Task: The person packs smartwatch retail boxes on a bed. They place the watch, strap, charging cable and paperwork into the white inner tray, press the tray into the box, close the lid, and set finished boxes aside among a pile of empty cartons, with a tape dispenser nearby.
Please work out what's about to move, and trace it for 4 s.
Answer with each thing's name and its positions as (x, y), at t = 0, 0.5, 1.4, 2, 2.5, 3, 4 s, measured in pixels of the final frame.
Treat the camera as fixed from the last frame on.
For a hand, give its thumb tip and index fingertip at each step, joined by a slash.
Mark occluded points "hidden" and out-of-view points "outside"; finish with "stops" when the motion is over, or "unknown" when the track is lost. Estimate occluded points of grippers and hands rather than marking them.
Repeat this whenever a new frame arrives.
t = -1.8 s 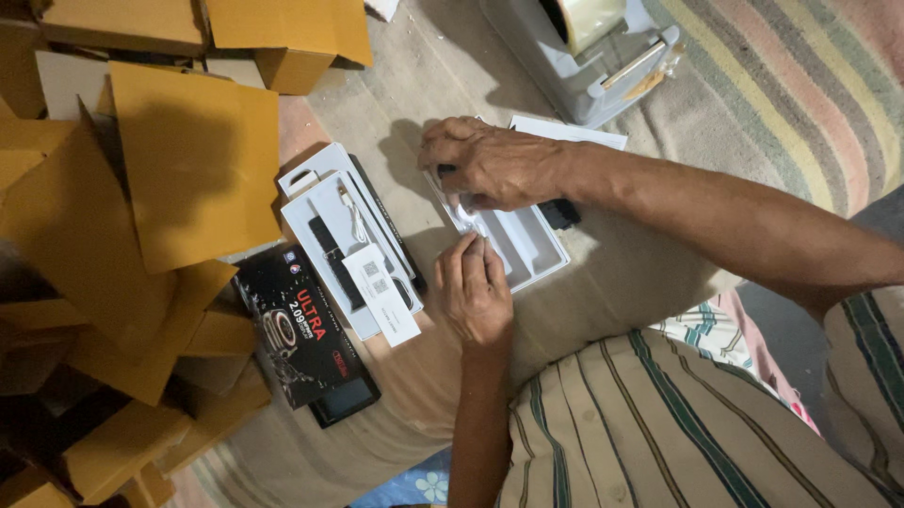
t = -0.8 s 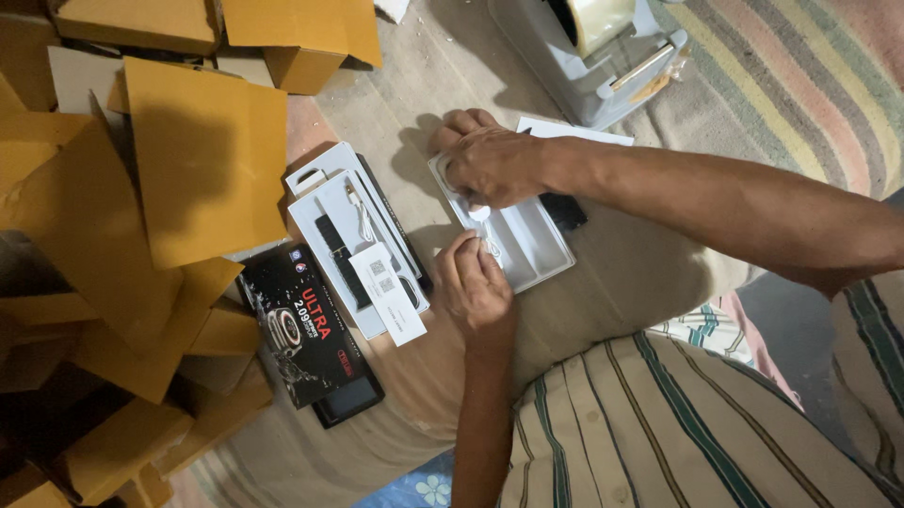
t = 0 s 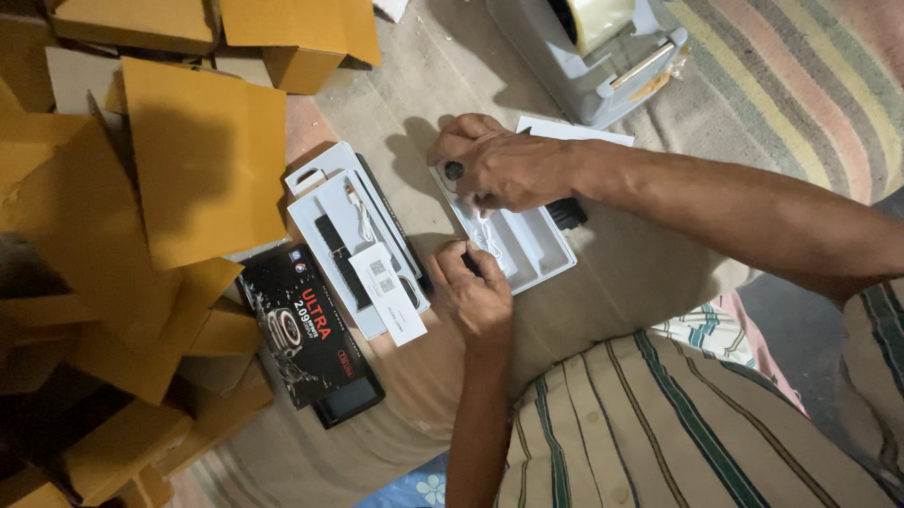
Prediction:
left hand: (473, 244)/(467, 243) (472, 244)/(465, 245) (508, 244)/(497, 229) (562, 260)/(496, 223) (521, 296)/(477, 247) (526, 281)/(473, 239) (540, 233)/(469, 195)
right hand: (484, 211)/(480, 216) (487, 209)/(485, 197) (484, 218)/(471, 202) (490, 201)/(494, 182) (523, 303)/(515, 241) (509, 328)/(483, 233) (496, 271)/(476, 205)

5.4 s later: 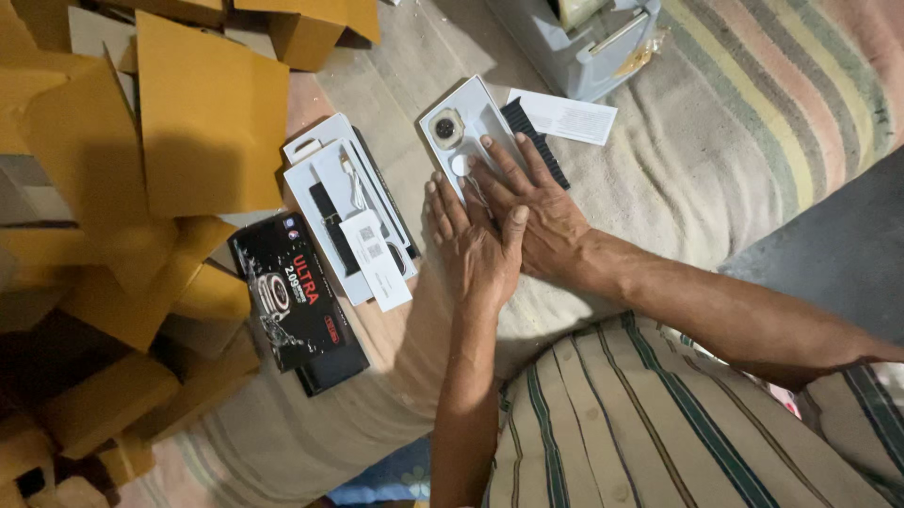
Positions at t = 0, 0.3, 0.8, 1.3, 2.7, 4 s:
left hand: (527, 209)/(460, 176) (529, 214)/(462, 178) (526, 214)/(461, 179) (519, 210)/(458, 177) (549, 254)/(479, 204) (558, 222)/(478, 158)
right hand: (488, 248)/(465, 188) (493, 255)/(466, 189) (491, 247)/(465, 175) (480, 238)/(465, 176) (531, 272)/(545, 211) (554, 257)/(558, 195)

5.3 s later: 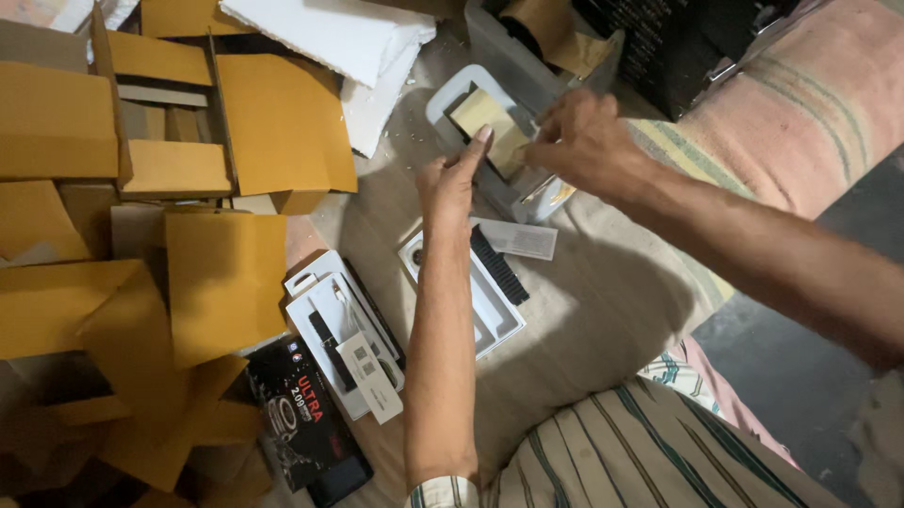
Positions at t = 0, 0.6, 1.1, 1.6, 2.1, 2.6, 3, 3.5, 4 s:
strip of clear tape: hidden (527, 203) (547, 231) (548, 225) (564, 223) (569, 231) (557, 306) (489, 329) (476, 333)
left hand: (487, 133)/(471, 171) (488, 171)/(497, 182) (513, 209)/(524, 233) (515, 203)/(538, 207) (555, 203)/(555, 199) (547, 219)/(554, 213) (551, 359)/(535, 299) (516, 360)/(472, 336) (502, 369)/(468, 351)
right hand: (540, 160)/(554, 154) (561, 210)/(564, 218) (570, 219)/(586, 191) (585, 225)/(593, 186) (580, 226)/(588, 191) (588, 238)/(595, 192) (577, 308)/(563, 259) (513, 312)/(486, 266) (487, 308)/(471, 259)

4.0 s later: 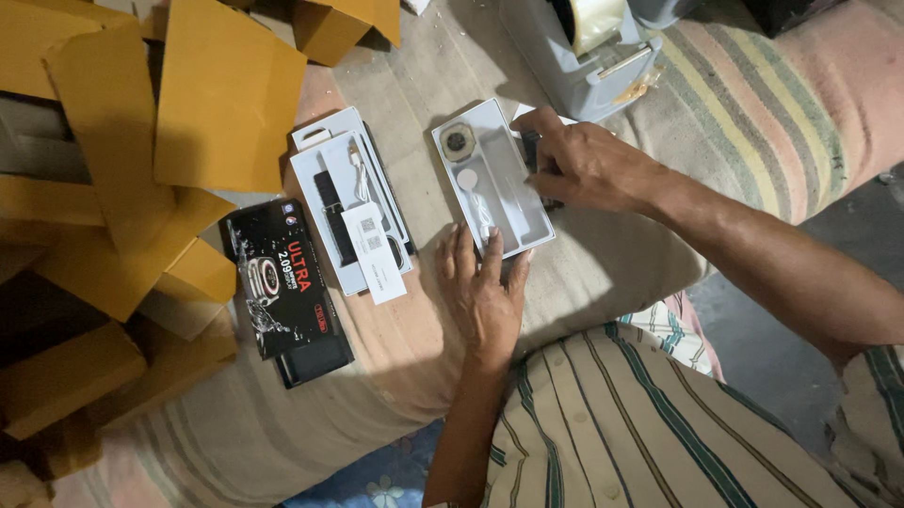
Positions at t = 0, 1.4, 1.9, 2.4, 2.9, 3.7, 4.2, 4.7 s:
strip of clear tape: (511, 209) (495, 171) (488, 162) (486, 175) (483, 161) (480, 170) hidden hidden
left hand: (529, 255)/(497, 229) (584, 257)/(501, 190) (587, 254)/(489, 184) (587, 260)/(503, 217) (580, 247)/(489, 176) (561, 252)/(517, 234) (540, 212)/(501, 202) (537, 207)/(501, 192)
right hand: (533, 179)/(527, 123) (515, 173)/(508, 125) (500, 174)/(509, 141) (506, 189)/(508, 173) (501, 181)/(502, 174) (497, 169)/(502, 141) (488, 169)/(455, 157) (472, 188)/(468, 179)

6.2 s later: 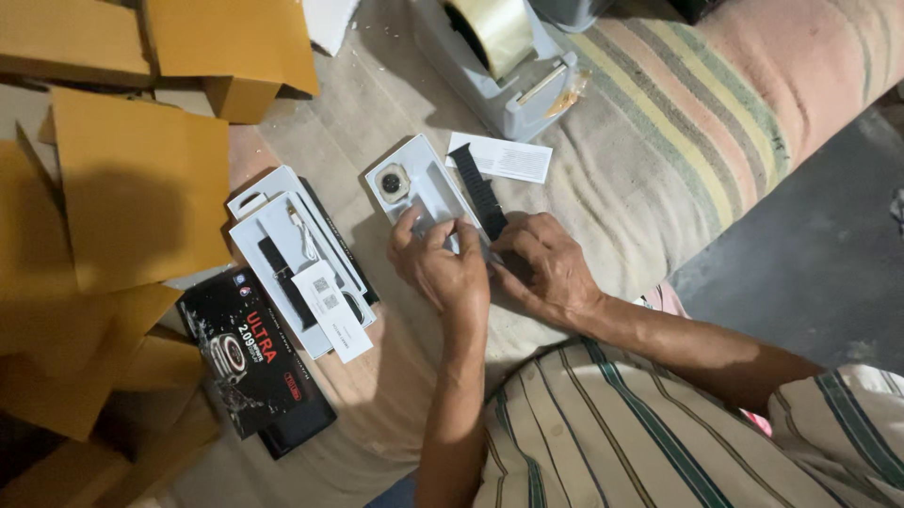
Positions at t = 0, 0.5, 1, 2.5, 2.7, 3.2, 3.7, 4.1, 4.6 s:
long black ribbed watch strap: (479, 190) (479, 190) (479, 190) (484, 173) (484, 179) (454, 218) (450, 218) (456, 224) (456, 224)
left hand: (467, 222)/(456, 224) (461, 228)/(456, 232) (447, 232)/(446, 236) (424, 240)/(423, 239) stops
right hand: (501, 274)/(502, 243) (487, 254)/(499, 238) (490, 247)/(500, 237) (506, 208)/(524, 201) (497, 215)/(519, 204) (468, 237)/(482, 230) (463, 241)/(471, 232) (508, 214)/(503, 206) (493, 228)/(507, 204)

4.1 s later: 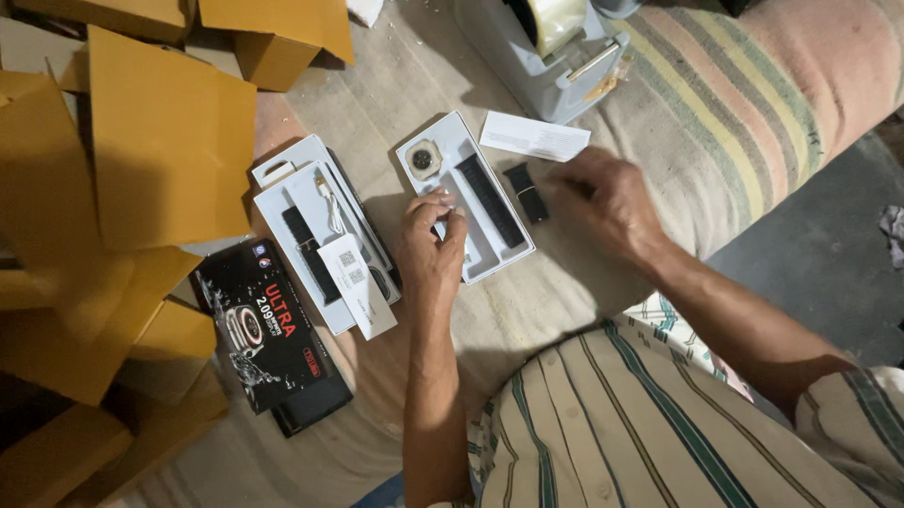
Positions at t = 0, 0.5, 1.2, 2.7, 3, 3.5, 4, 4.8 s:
short black watch strap with buckle: (527, 193) (525, 185) (549, 194) (552, 202) (545, 192) (555, 202) (557, 203) (545, 206)
right hand: (552, 190)/(546, 183) (530, 207)/(544, 184) (581, 263)/(578, 250) (584, 241)/(584, 222) (558, 218)/(562, 198) (578, 221)/(563, 187) (588, 236)/(574, 211) (547, 213)/(554, 197)

